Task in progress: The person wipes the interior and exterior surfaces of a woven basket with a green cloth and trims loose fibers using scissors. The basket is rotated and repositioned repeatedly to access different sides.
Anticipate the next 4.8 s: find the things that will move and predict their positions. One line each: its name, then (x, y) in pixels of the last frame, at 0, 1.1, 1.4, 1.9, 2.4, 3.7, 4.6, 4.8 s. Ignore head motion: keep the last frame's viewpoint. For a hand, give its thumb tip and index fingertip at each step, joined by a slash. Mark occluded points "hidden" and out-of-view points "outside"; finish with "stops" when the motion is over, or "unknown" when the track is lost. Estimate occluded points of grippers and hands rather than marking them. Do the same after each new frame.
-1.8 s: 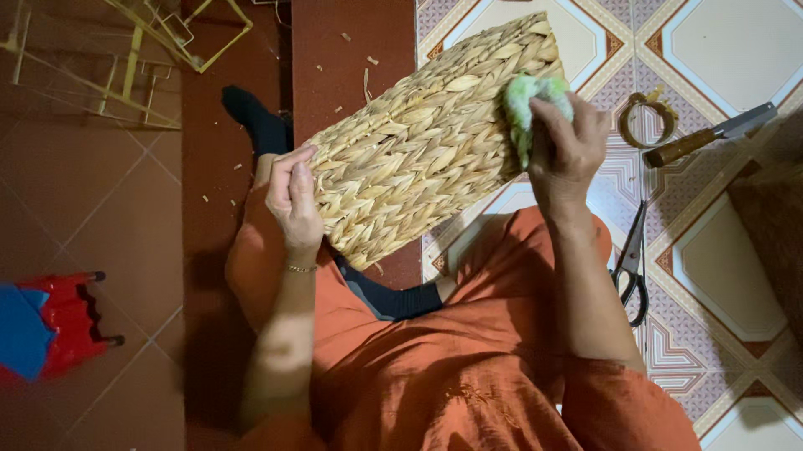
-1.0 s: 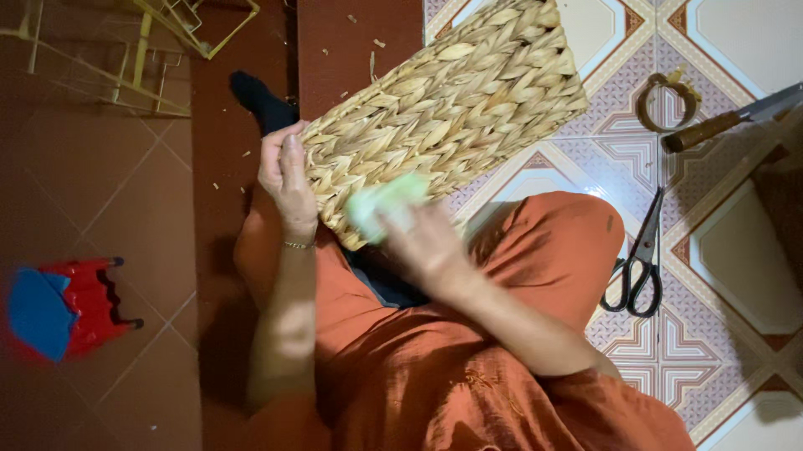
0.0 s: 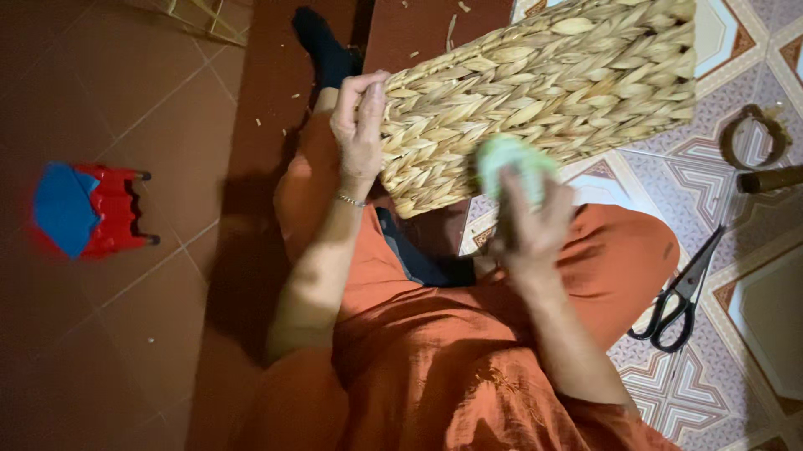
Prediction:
woven basket: (533, 100) (541, 78) (528, 87) (560, 78) (526, 98) (537, 89) (520, 98) (523, 93)
green cloth: (514, 169) (417, 149) (653, 56) (426, 149) (693, 53) (467, 128) (396, 186) (425, 192)
left hand: (378, 86)/(385, 78) (396, 98)/(398, 86) (399, 101)/(401, 89) (390, 103)/(409, 90) (393, 104)/(406, 91) (388, 109)/(406, 94) (386, 126)/(400, 100) (408, 131)/(399, 101)
right hand: (506, 194)/(507, 170) (421, 188)/(411, 157) (619, 81)/(637, 50) (433, 185)/(422, 155) (664, 79)/(724, 30) (481, 135)/(484, 115) (404, 208)/(388, 175) (441, 208)/(425, 180)

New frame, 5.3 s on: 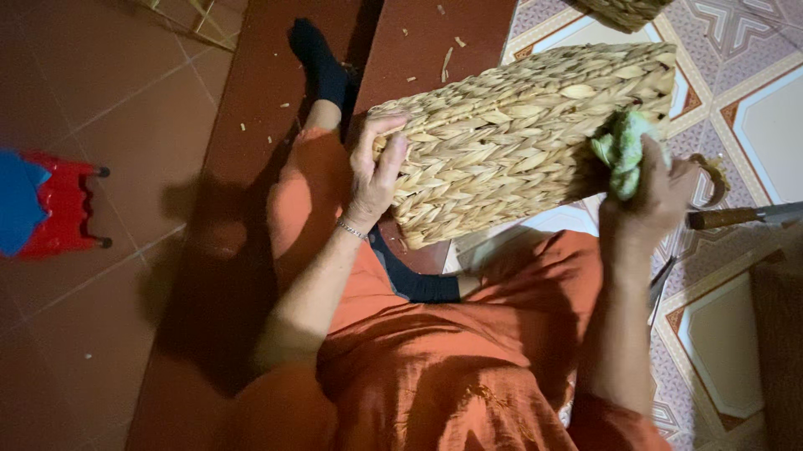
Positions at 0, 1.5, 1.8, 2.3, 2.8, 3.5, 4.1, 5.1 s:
woven basket: (521, 138) (539, 129) (544, 125) (544, 129) (540, 122) (594, 108) (689, 89) (538, 107)
green cloth: (624, 150) (670, 154) (598, 178) (574, 188) (689, 167) (777, 135) (625, 212) (696, 144)
left hand: (401, 138)/(403, 123) (416, 124)/(421, 101) (413, 119)/(416, 99) (419, 115)/(420, 95) (410, 114)/(413, 92) (456, 73)/(445, 63) (468, 31)/(482, 3) (412, 77)/(430, 39)
right hand: (619, 178)/(635, 143) (636, 186)/(685, 144) (572, 215)/(602, 176) (565, 213)/(575, 191) (687, 167)/(699, 157) (774, 120)/(800, 107) (599, 221)/(640, 207) (694, 147)/(728, 127)

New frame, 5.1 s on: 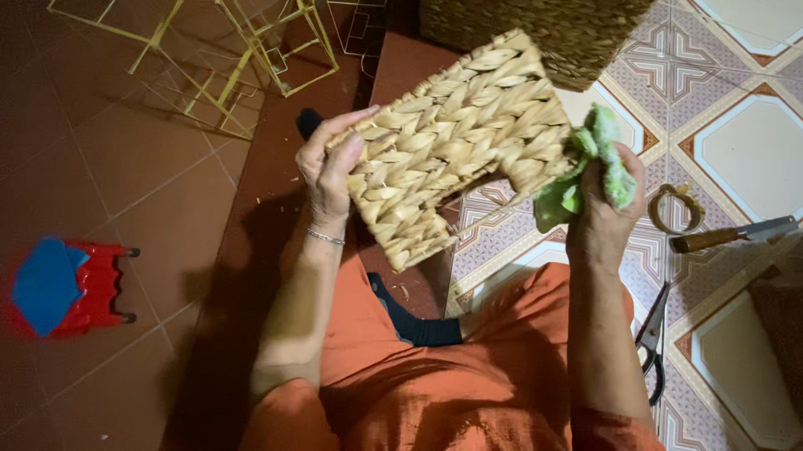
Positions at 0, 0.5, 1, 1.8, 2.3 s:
woven basket: (454, 150) (489, 160) (523, 146) (523, 157) (518, 160)
green cloth: (590, 163) (633, 159) (444, 204) (432, 196) (493, 144)
left hand: (355, 139)/(364, 114) (411, 139)/(421, 119) (411, 138)/(427, 124) (402, 138)/(428, 128) (405, 144)/(430, 131)
right hand: (588, 165)/(607, 147) (606, 168)/(628, 146) (430, 220)/(432, 198) (420, 212)/(421, 164) (473, 176)/(479, 156)

